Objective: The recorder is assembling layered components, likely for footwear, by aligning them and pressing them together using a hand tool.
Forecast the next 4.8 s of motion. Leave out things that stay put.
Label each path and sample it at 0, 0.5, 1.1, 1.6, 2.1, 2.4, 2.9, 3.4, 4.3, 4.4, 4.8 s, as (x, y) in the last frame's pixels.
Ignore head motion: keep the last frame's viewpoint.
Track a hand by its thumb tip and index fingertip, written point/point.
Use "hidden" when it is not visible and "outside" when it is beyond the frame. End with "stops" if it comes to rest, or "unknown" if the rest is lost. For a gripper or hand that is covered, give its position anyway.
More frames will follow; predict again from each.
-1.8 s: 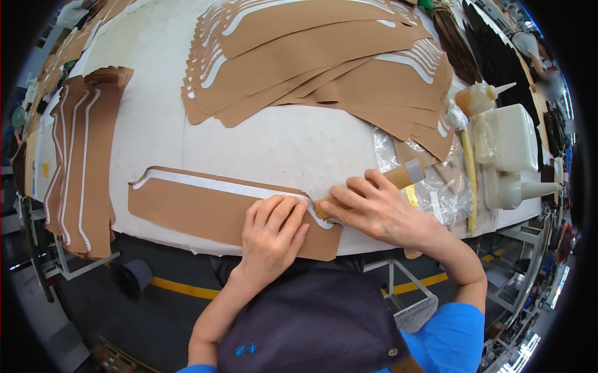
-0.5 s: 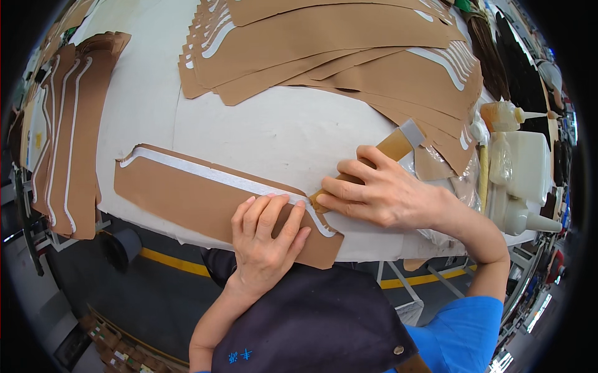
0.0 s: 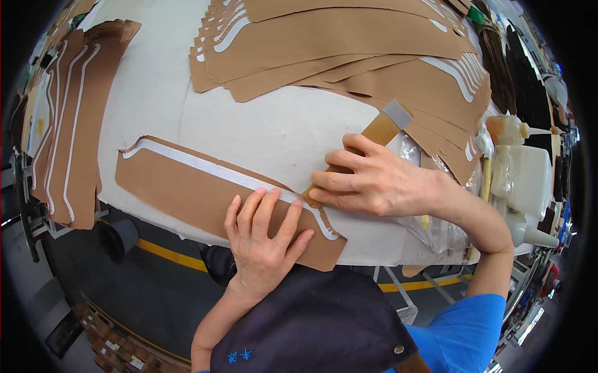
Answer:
flat wooden tool with grey taped end: (360, 152) (328, 135) (274, 112) (222, 96) (181, 87) (183, 95) (189, 106) (184, 104) (175, 102) (172, 103) (247, 81)
tan leather panel with white strip: (222, 200) (220, 201) (212, 200) (203, 199) (198, 197) (204, 204) (216, 217) (210, 214) (206, 214) stops
left hand: (302, 228)/(291, 200) (284, 224)/(271, 198) (241, 208)/(228, 180) (205, 187)/(183, 160) (183, 174)/(154, 152) (192, 183)/(165, 160) (205, 202)/(181, 175) (203, 203)/(178, 177) (201, 203)/(175, 181) (201, 203)/(174, 181) (175, 188)/(158, 167)
right hand: (342, 202)/(320, 191) (315, 188)/(292, 183) (268, 167)/(243, 165) (222, 145)/(199, 150) (191, 127)/(167, 139) (192, 134)/(170, 143) (193, 149)/(176, 154) (191, 150)/(173, 156) (188, 146)/(179, 154) (188, 145)/(177, 155) (250, 108)/(206, 110)

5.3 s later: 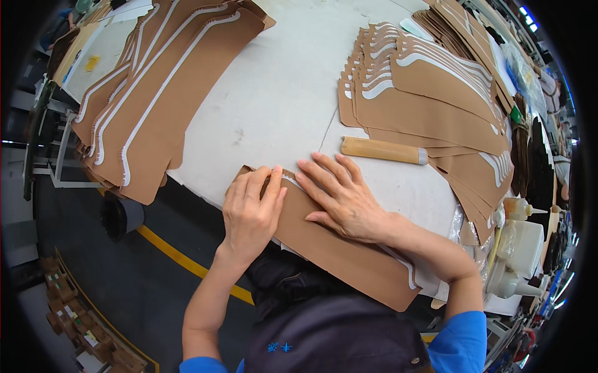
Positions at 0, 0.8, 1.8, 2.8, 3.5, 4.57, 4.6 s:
tan leather panel with white strip: (327, 239) (326, 239) (327, 236) (173, 74) (168, 78) stops
tan leather panel with white strip: (432, 119) (432, 119) (432, 119) (434, 115) (445, 119) (368, 245) (362, 241)
left hand: (279, 189)/(279, 168) (274, 193)/(273, 176) (272, 204)/(270, 187) (152, 75)/(149, 63) (404, 118)/(410, 108) (319, 211)/(337, 203) (307, 211)/(329, 201)
right hand: (306, 218)/(298, 175) (310, 195)/(285, 171) (400, 244)/(389, 226) (444, 124)/(444, 117) (414, 94)/(418, 91) (354, 225)/(369, 192) (360, 213)/(375, 178)

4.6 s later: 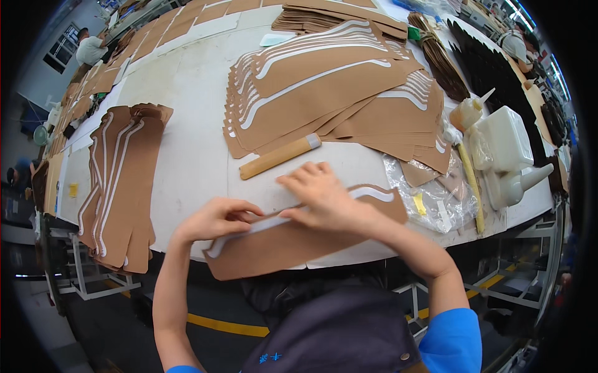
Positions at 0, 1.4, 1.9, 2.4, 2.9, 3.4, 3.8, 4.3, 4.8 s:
tan leather panel with white strip: (308, 236) (300, 223) (302, 225) (301, 221) (296, 222) (268, 225) (267, 224) (252, 233) (238, 232)
left hand: (247, 232)/(262, 218) (346, 207)/(348, 202) (339, 210)/(348, 207) (327, 217)/(339, 205) (325, 220)/(342, 206) (213, 230)/(200, 213) (216, 228)/(203, 214) (213, 232)/(203, 223) (214, 232)/(202, 220)
right hand: (285, 215)/(280, 182) (359, 211)/(358, 209) (369, 222)/(362, 212) (365, 217)/(354, 203) (367, 228)/(358, 209) (369, 210)/(363, 202) (223, 201)/(220, 193) (217, 211)/(214, 210) (222, 211)/(213, 214)

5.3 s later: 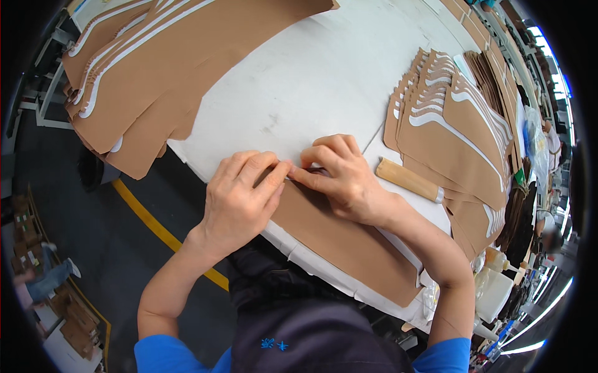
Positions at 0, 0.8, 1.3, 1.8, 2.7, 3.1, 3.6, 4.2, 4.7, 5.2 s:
flat wooden tool with grey taped end: (410, 181) (410, 181) (407, 182) (438, 252) (417, 275) (420, 276) (424, 265) (424, 250) (425, 235) (421, 222)
tan leather panel with white strip: (341, 237) (345, 239) (350, 237) (339, 221) (333, 232) (324, 226) (320, 225) (322, 228) stops
left hand: (274, 184)/(286, 162) (271, 181)/(287, 163) (266, 159)/(270, 151) (325, 164)/(327, 147) (364, 269)/(381, 260) (366, 272)/(383, 260) (365, 272)/(383, 260) (363, 273)/(380, 258) (362, 274)/(375, 254) (360, 268)/(365, 246)
right hand: (319, 183)/(292, 177) (312, 191)/(294, 173) (402, 191)/(409, 172) (420, 252)/(431, 235) (395, 284)/(400, 269) (394, 288)/(398, 272) (399, 280)/(399, 261) (400, 273)/(400, 262) (401, 264)/(400, 256) (398, 256)/(394, 247)

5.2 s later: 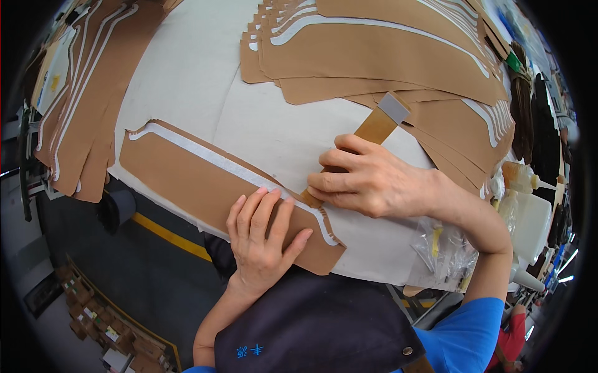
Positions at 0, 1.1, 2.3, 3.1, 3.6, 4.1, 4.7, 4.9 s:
flat wooden tool with grey taped end: (357, 149) (261, 106) (169, 80) (168, 82) (154, 81) (146, 82) (91, 149) (140, 183)
tan leather panel with white strip: (224, 196) (200, 195) (166, 184) (163, 185) (165, 182) (171, 188) (208, 208) (218, 209)
left hand: (302, 227)/(288, 200) (242, 197)/(229, 172) (191, 158)/(166, 136) (187, 164)/(164, 143) (189, 167)/(165, 145) (186, 162)/(161, 144) (177, 154)/(161, 139) (171, 152)/(158, 137)
right hand: (338, 202)/(327, 192) (266, 156)/(244, 152) (193, 114)/(173, 117) (190, 116)/(175, 121) (179, 115)/(165, 123) (155, 122)/(142, 121) (112, 139)/(115, 128) (164, 178)/(163, 158)

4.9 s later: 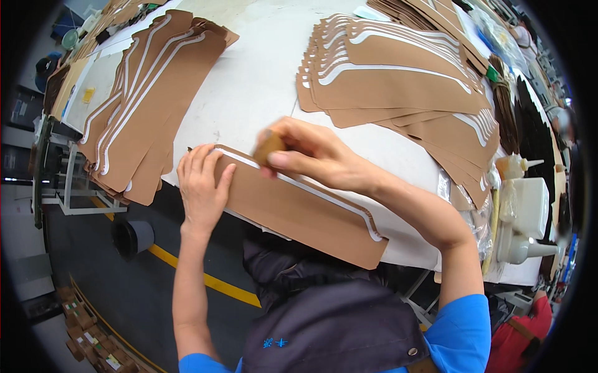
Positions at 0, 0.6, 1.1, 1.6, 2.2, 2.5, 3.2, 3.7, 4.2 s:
flat wooden tool with grey taped end: (271, 149) (443, 192) (443, 202) (448, 209) stops
tan leather panel with white strip: (285, 207) (280, 202) (148, 117) (168, 107) (164, 111) stops
tan leather panel with white strip: (397, 90) (397, 90) (397, 90) (400, 89) (404, 84) (407, 84) (553, 121) (345, 214) (325, 194)
left hand: (229, 166)/(218, 152) (235, 161)/(228, 155) (101, 139)/(103, 143) (130, 133)/(122, 121) (350, 85)/(347, 82) (367, 73)/(368, 62) (392, 97)/(379, 98) (278, 186)/(289, 174) (385, 196)/(396, 177)
right hand: (270, 160)/(258, 151) (435, 196)/(435, 183) (430, 201)/(435, 188) (395, 77)/(394, 73) (369, 76)/(373, 75) (370, 52)/(372, 51) (547, 154)/(545, 140) (339, 181)/(347, 156) (399, 206)/(399, 191)

